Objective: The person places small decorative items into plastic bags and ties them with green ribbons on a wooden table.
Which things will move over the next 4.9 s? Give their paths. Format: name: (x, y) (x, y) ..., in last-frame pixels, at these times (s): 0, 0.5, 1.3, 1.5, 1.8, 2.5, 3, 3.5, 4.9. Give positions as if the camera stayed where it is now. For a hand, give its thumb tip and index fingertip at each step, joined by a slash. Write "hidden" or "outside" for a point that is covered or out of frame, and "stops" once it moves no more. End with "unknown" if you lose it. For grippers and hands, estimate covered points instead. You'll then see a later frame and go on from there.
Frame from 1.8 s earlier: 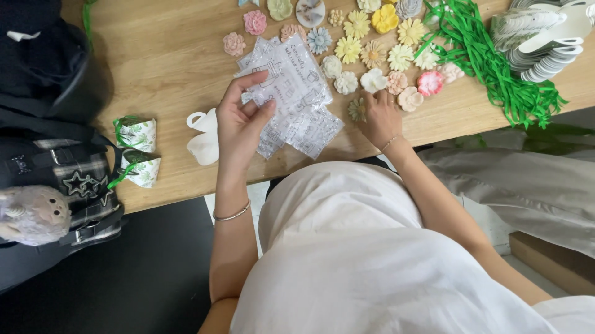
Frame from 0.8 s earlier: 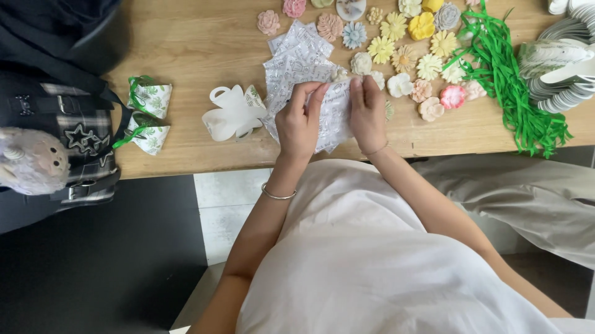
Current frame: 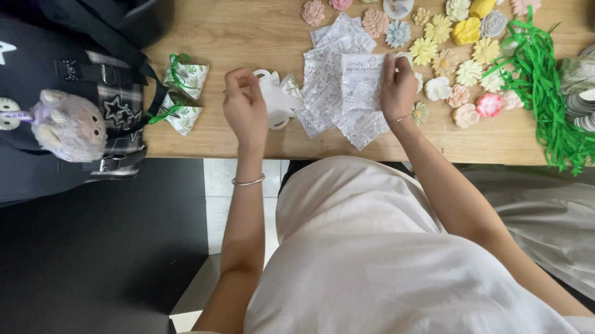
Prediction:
small printed plastic bag: (363, 82) (355, 80) (436, 104) stops
unfolded white paper box template: (276, 98) (280, 88) outside outside outside outside outside outside outside
left hand: (253, 77)/(247, 72) (252, 110)/(244, 93) (583, 136)/outside outside outside outside outside (573, 102)/outside outside
right hand: (387, 56)/(390, 75) (365, 96)/(380, 68) (553, 128)/(584, 102) outside outside outside outside outside outside

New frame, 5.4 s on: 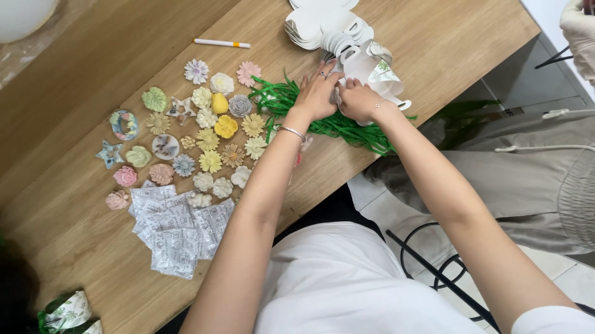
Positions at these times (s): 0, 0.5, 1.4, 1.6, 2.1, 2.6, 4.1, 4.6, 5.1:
unfolded white paper box template: (369, 76) (379, 73) (351, 75) (360, 79) (355, 74) (329, 81) stops
folded leaf-print gift box: (67, 312) (67, 312) (67, 312) (67, 312) (67, 312) (67, 312) (101, 316) (112, 320) (91, 324)
green ribbon: (43, 320) (43, 320) (43, 320) (43, 320) (43, 320) (43, 320) (118, 277) (113, 264) (95, 272)
left hand: (335, 103)/(343, 76) (348, 98)/(346, 71) (335, 87)/(328, 79) (331, 97)/(329, 71) (312, 162)/(311, 145) (199, 240)/(201, 235) outside/(65, 328) outside/(82, 321) outside
right hand: (343, 103)/(338, 85) (380, 94)/(373, 86) (338, 102)/(333, 70) (348, 97)/(347, 67) (350, 89)/(347, 57) (289, 148)/(281, 143) (102, 286)/(100, 281) (84, 246)/(85, 247) (91, 301)/(89, 295)

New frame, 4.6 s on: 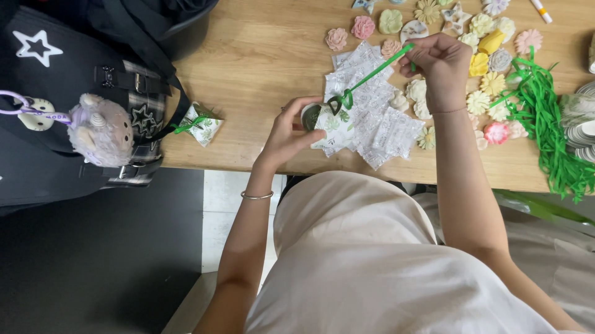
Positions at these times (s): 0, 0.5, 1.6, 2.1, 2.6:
folded leaf-print gift box: (327, 122) (342, 109) (363, 129) (397, 141) (459, 156)
green ribbon: (364, 82) (350, 73) (374, 94) (519, 116) hidden
left hand: (324, 134)/(322, 99) (353, 124)/(334, 83) (363, 138)/(360, 100) (404, 146)/(404, 111) (478, 165)/(478, 127)
right hand: (409, 46)/(407, 47) (368, 92)/(369, 86) (397, 87)/(399, 87) (553, 110)/(545, 117) outside

